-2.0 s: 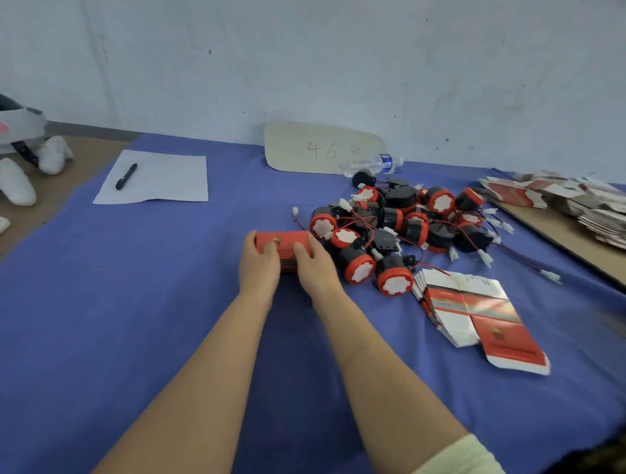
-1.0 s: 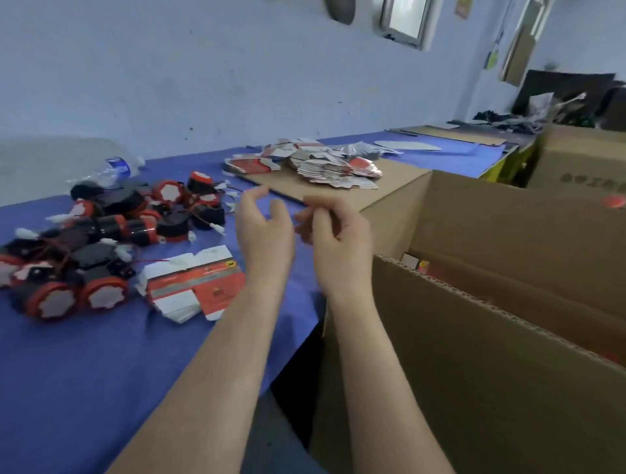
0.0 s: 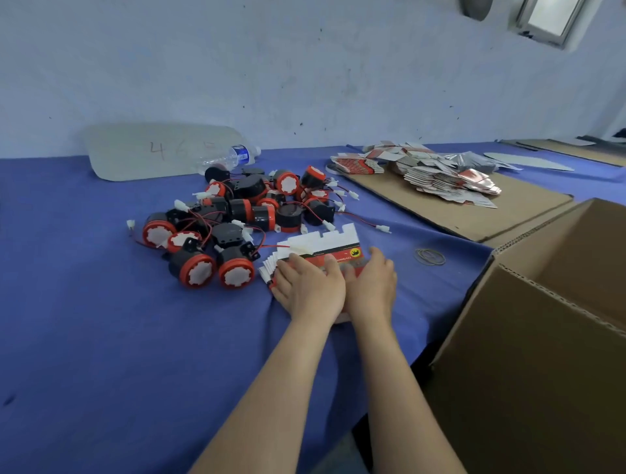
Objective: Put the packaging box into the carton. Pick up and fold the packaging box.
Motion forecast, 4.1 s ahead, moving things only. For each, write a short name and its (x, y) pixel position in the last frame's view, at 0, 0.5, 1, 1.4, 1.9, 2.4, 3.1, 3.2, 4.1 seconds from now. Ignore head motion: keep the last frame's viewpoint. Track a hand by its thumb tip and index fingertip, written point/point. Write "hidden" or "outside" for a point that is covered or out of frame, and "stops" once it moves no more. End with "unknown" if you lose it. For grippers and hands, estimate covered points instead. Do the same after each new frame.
red and white packaging box: (328, 254) (258, 188) (80, 253) (109, 261) (122, 270) (122, 273) (118, 276) (118, 279) (106, 295)
left hand: (323, 254)/(284, 251) (224, 155)/(214, 159) (12, 226)/(44, 229) (41, 236)/(85, 229) (101, 244)/(78, 220) (86, 253)/(84, 224) (94, 251)/(106, 229) (84, 242)/(107, 230) (10, 242)/(50, 239)
right hand: (352, 261)/(370, 248) (282, 189)/(303, 153) (112, 224)/(106, 223) (135, 230)/(135, 210) (134, 239)/(133, 234) (130, 239)/(120, 235) (130, 245)/(115, 246) (130, 243)/(123, 261) (101, 270)/(98, 264)

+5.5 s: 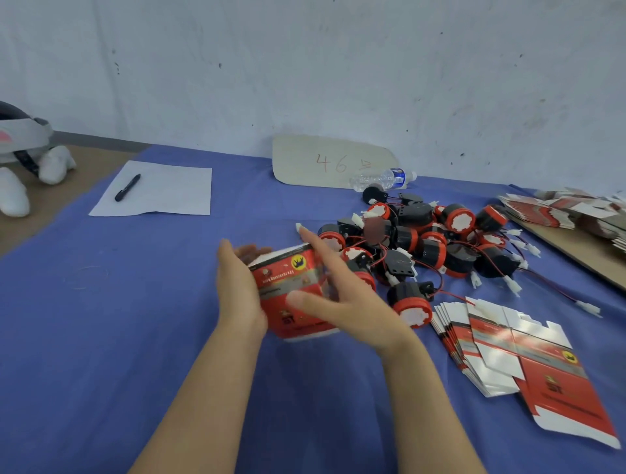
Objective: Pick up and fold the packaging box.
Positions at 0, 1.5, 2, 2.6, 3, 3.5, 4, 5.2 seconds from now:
red and white packaging box: (291, 291) (315, 264) (301, 262) (315, 266) (313, 265) (290, 252) (302, 253) (302, 240)
left hand: (229, 238)/(262, 244) (286, 270)/(301, 251) (281, 234)/(292, 243) (296, 235)/(280, 224) (281, 232)/(327, 240) (260, 224)/(296, 229) (276, 227)/(295, 229) (281, 236)/(278, 230)
right hand: (288, 283)/(292, 234) (348, 233)/(317, 252) (317, 257)/(318, 239) (349, 245)/(340, 273) (335, 268)/(326, 278) (324, 249)/(308, 250) (273, 274)/(278, 279) (316, 252)/(309, 249)

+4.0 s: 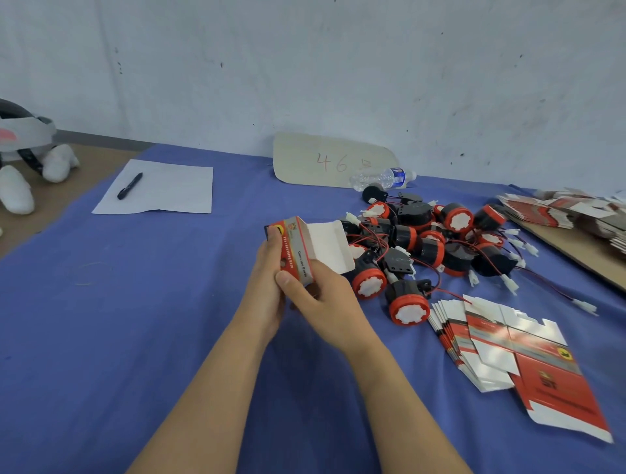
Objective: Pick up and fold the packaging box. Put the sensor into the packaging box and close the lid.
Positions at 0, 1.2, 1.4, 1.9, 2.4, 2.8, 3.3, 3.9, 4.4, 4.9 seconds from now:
red and white packaging box: (303, 250) (303, 237) (296, 253) (293, 268) (292, 270) (305, 279) (299, 275) (312, 283) stops
red and black round sensor with wire: (368, 281) (368, 281) (368, 281) (368, 281) (357, 276) (314, 239) (298, 277) (304, 280) stops
left hand: (278, 225)/(296, 226) (283, 233)/(280, 228) (283, 244)/(270, 263) (268, 258)/(271, 258) (257, 259)/(255, 255) (266, 261)/(260, 241) (290, 259)/(267, 246) (299, 267)/(270, 242) (297, 268)/(277, 246) (298, 266)/(279, 244)
right hand: (275, 270)/(279, 275) (317, 249)/(310, 246) (301, 277)/(310, 256) (319, 263)/(310, 267) (364, 279)/(364, 250) (311, 226)/(322, 222) (316, 259)/(319, 251) (352, 284)/(357, 277) (316, 258)/(324, 276) (332, 258)/(320, 248)

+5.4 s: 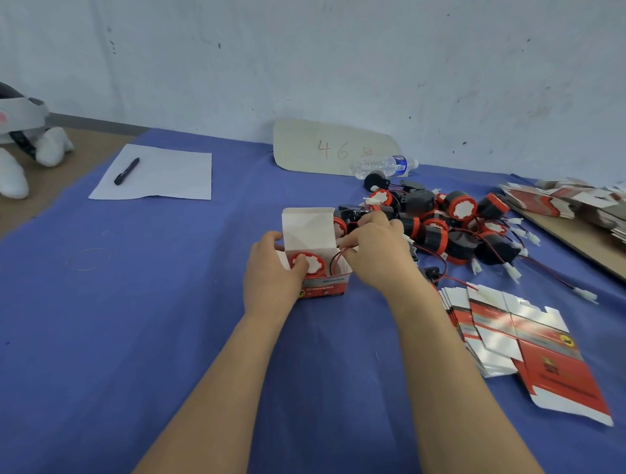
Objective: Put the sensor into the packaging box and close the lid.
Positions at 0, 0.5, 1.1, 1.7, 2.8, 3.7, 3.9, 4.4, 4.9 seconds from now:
left hand: (302, 253)/(280, 230) (300, 254)/(281, 230) (302, 253)/(279, 229) (303, 255)/(281, 231) (303, 255)/(287, 235) (302, 254)/(291, 237) (302, 253)/(289, 237) (303, 253)/(293, 241) (295, 247)/(300, 230)
right hand: (353, 245)/(343, 242) (328, 237)/(325, 237) (332, 247)/(328, 244) (311, 261)/(323, 270) (337, 251)/(332, 249) (323, 259)/(325, 267) (338, 264)/(327, 264) (344, 261)/(339, 242) (342, 259)/(342, 258)

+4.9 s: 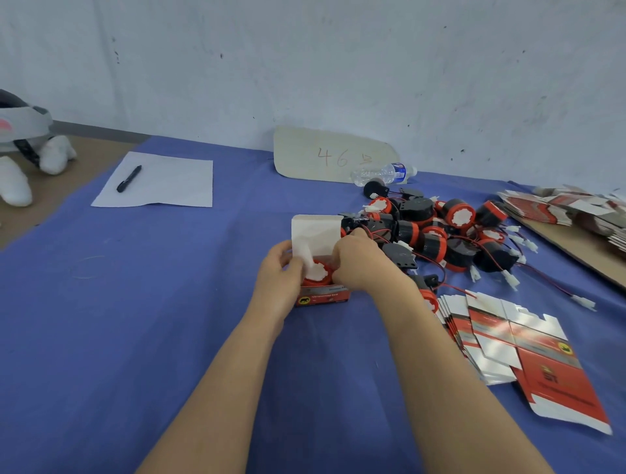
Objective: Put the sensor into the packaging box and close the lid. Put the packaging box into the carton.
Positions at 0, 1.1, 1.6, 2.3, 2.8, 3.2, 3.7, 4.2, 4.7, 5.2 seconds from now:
red and white packaging box: (318, 276) (326, 284) (326, 285) (330, 276) (325, 278) (323, 276) (495, 235) hidden hidden hidden
red and white packaging box: (535, 355) (535, 355) (535, 355) (535, 355) (535, 355) (535, 355) (535, 355) (535, 355) (542, 353) outside
left hand: (295, 255)/(300, 238) (328, 272)/(322, 257) (309, 259)/(325, 256) (321, 269)/(299, 239) (309, 261)/(321, 254) (310, 271)/(298, 248) (481, 219)/(472, 180) unknown
right hand: (341, 267)/(341, 266) (330, 283)/(327, 254) (342, 267)/(326, 263) (351, 267)/(355, 247) (335, 268)/(339, 251) (336, 269)/(343, 247) (522, 248)/(549, 219) unknown

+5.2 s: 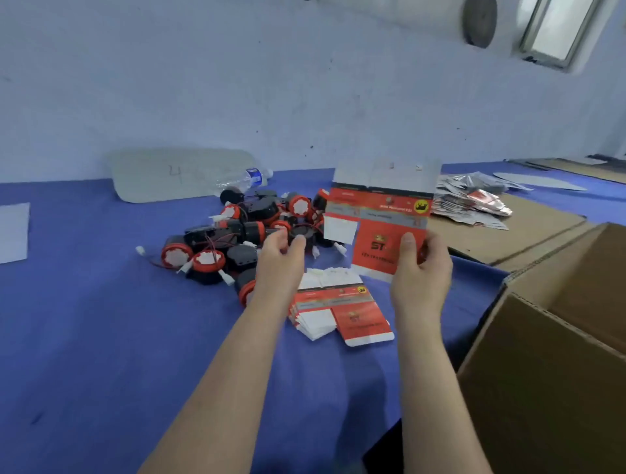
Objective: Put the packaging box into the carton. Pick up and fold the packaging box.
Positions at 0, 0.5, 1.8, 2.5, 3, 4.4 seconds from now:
red and white packaging box: (382, 215) (132, 244) (130, 284) (140, 287) (140, 286) (126, 283)
left hand: (298, 233)/(291, 232) (89, 228)/(90, 251) (97, 291)/(97, 252) (118, 282)/(122, 248) (95, 265)/(111, 241) (86, 272)/(117, 269)
right hand: (408, 232)/(401, 232) (146, 246)/(173, 219) (148, 254)/(142, 240) (133, 262)/(123, 268) (135, 280)/(129, 264) (105, 310)/(120, 292)

